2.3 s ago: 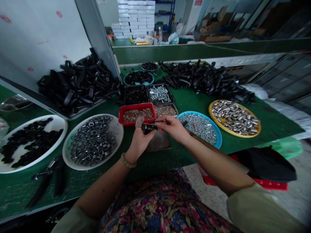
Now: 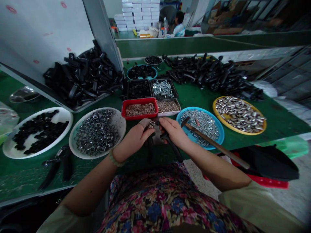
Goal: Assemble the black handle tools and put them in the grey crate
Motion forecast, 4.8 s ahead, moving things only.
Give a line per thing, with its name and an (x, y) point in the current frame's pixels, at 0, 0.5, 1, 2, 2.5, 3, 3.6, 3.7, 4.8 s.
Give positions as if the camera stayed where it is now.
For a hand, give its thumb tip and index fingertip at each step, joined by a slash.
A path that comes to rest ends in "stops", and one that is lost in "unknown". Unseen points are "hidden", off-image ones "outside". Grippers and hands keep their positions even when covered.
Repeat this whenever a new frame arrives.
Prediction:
wooden-handled hammer: (207, 139) (207, 139) (207, 139) (207, 139) (207, 139) (203, 135) (178, 122) (172, 123) (193, 128)
black handle with metal fitting: (150, 137) (148, 142) (147, 139) (150, 131) (153, 132) (156, 133) (157, 133) (157, 133) (151, 132)
curved black lever handle: (174, 146) (177, 152) (161, 145) (151, 123) (157, 125) (159, 124) (158, 123) (158, 122) (161, 136)
left hand: (153, 128)/(154, 126) (157, 135)/(154, 134) (152, 131)/(152, 128) (145, 106)/(146, 106) (154, 123)/(156, 122) (156, 126)/(158, 124) (155, 135)/(158, 126) (155, 135)/(158, 126) (156, 121)/(152, 122)
right hand: (159, 119)/(160, 128) (154, 127)/(159, 135) (158, 116)/(154, 127) (168, 120)/(165, 121) (166, 128)/(166, 129) (183, 126)/(183, 119) (177, 128)/(174, 124) (176, 128)/(173, 125) (169, 105)/(169, 105)

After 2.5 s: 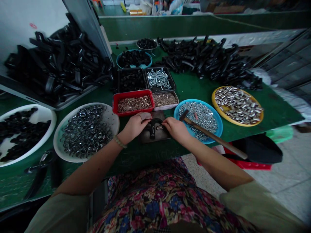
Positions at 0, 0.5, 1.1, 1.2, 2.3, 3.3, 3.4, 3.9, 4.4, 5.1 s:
wooden-handled hammer: (206, 133) (204, 132) (178, 119) (170, 120) (197, 130) stops
curved black lever handle: (154, 121) (155, 120) (155, 119) (154, 118) (158, 133) stops
left hand: (149, 119)/(152, 119) (152, 122)/(154, 120) (151, 132)/(154, 122) (151, 132)/(154, 122) (152, 117)/(148, 118) unknown
right hand: (163, 124)/(164, 125) (181, 121)/(182, 114) (176, 125)/(172, 120) (174, 124)/(171, 120) (166, 97)/(166, 97) (158, 116)/(157, 116) (157, 115)/(157, 116) (156, 119)/(155, 120) (157, 114)/(155, 115) (157, 115)/(155, 116)

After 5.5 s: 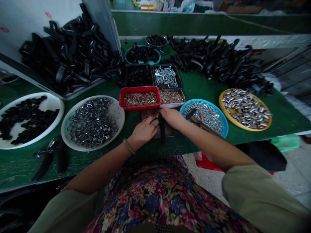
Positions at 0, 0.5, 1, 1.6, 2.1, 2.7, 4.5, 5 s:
wooden-handled hammer: (208, 129) (208, 129) (208, 129) (177, 111) (168, 110) (186, 113) (178, 119) (190, 125)
left hand: (157, 128)/(157, 123) (156, 127)/(158, 123) (156, 127)/(158, 123) (156, 128)/(157, 123) (154, 129)/(156, 123) (169, 94)/(169, 97) (152, 134)/(153, 122) (119, 126)/(122, 118)
right hand: (162, 114)/(160, 113) (161, 111)/(160, 112) (162, 114)/(160, 111) (185, 122)/(181, 112) (175, 118)/(170, 109) (187, 121)/(183, 111) (177, 128)/(175, 115) unknown

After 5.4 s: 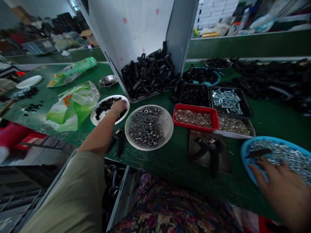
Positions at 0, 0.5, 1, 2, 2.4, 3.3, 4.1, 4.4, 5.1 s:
wooden-handled hammer: (286, 184) outside stops
black handle with metal fitting: (200, 150) (204, 146) (222, 154) (135, 133) (108, 140) (112, 144) stops
curved black lever handle: (215, 159) (226, 156) (244, 168) (150, 139) (119, 141) (124, 144) stops
small black plastic clip: (121, 104) (133, 101) (214, 137) hidden hidden hidden hidden hidden hidden
silver bolt: hidden hidden hidden hidden hidden (238, 134) (227, 143) (228, 156) (209, 150)
black plastic knob: hidden hidden hidden hidden hidden (190, 90) (222, 137) (218, 158) (211, 158)
left hand: (129, 99)/(124, 104) (140, 104)/(139, 103) (208, 138)/(207, 136) (141, 140)/(140, 133) (111, 142)/(110, 140) (189, 95)/(191, 92) (228, 144)/(227, 135) (221, 157)/(221, 151) (161, 124)/(159, 125)

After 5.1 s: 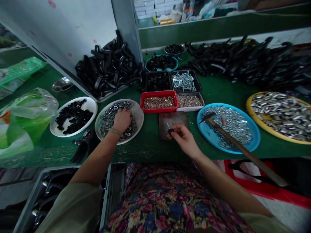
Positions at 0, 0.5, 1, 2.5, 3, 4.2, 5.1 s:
silver bolt: (169, 126) (191, 131) (229, 143) (204, 131) (196, 120) (185, 124) (187, 123)
black plastic knob: (171, 132) (197, 138) (236, 148) (211, 139) (204, 125) (191, 127) (192, 126)
small metal ring: (123, 115) (186, 127) (224, 139) (200, 127) (192, 116) (182, 122) (184, 122)
left hand: (130, 117)/(130, 118) (191, 137)/(187, 123) (227, 140)/(226, 127) (200, 129)/(202, 123) (193, 119)/(194, 116) (185, 119)/(188, 115) (181, 118)/(184, 120)
right hand: (170, 132)/(171, 130) (198, 143)/(191, 132) (238, 149)/(233, 142) (214, 141)/(208, 136) (203, 126)/(198, 122) (193, 129)/(188, 124) (193, 127)/(189, 123)

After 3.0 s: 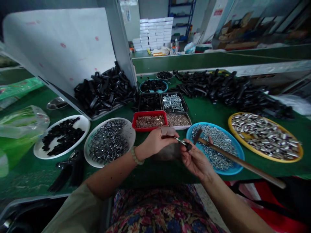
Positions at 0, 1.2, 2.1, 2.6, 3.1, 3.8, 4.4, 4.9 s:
silver bolt: (180, 141) (171, 144) (174, 144) (170, 145) (168, 155) (170, 144) (170, 141) (169, 141)
black plastic knob: (188, 146) (177, 148) (178, 147) (176, 150) (174, 158) (175, 148) (175, 146) (171, 148)
small metal ring: (176, 138) (168, 143) (171, 142) (167, 143) (166, 153) (168, 143) (169, 140) (169, 139)
black plastic handle: hidden hidden hidden hidden hidden hidden (132, 94) (145, 128)
left hand: (177, 141)/(178, 138) (171, 140)/(173, 136) (167, 139)/(171, 140) (166, 145)/(166, 146) (167, 151)/(166, 154) (159, 129)/(169, 130) (133, 99)/(135, 96) (150, 123)/(146, 117)
right hand: (187, 147)/(183, 143) (179, 150)/(175, 144) (179, 148)/(177, 144) (177, 151)/(175, 147) (177, 161)/(172, 157) (177, 148)/(176, 145) (177, 146)/(176, 143) (173, 151)/(169, 146)

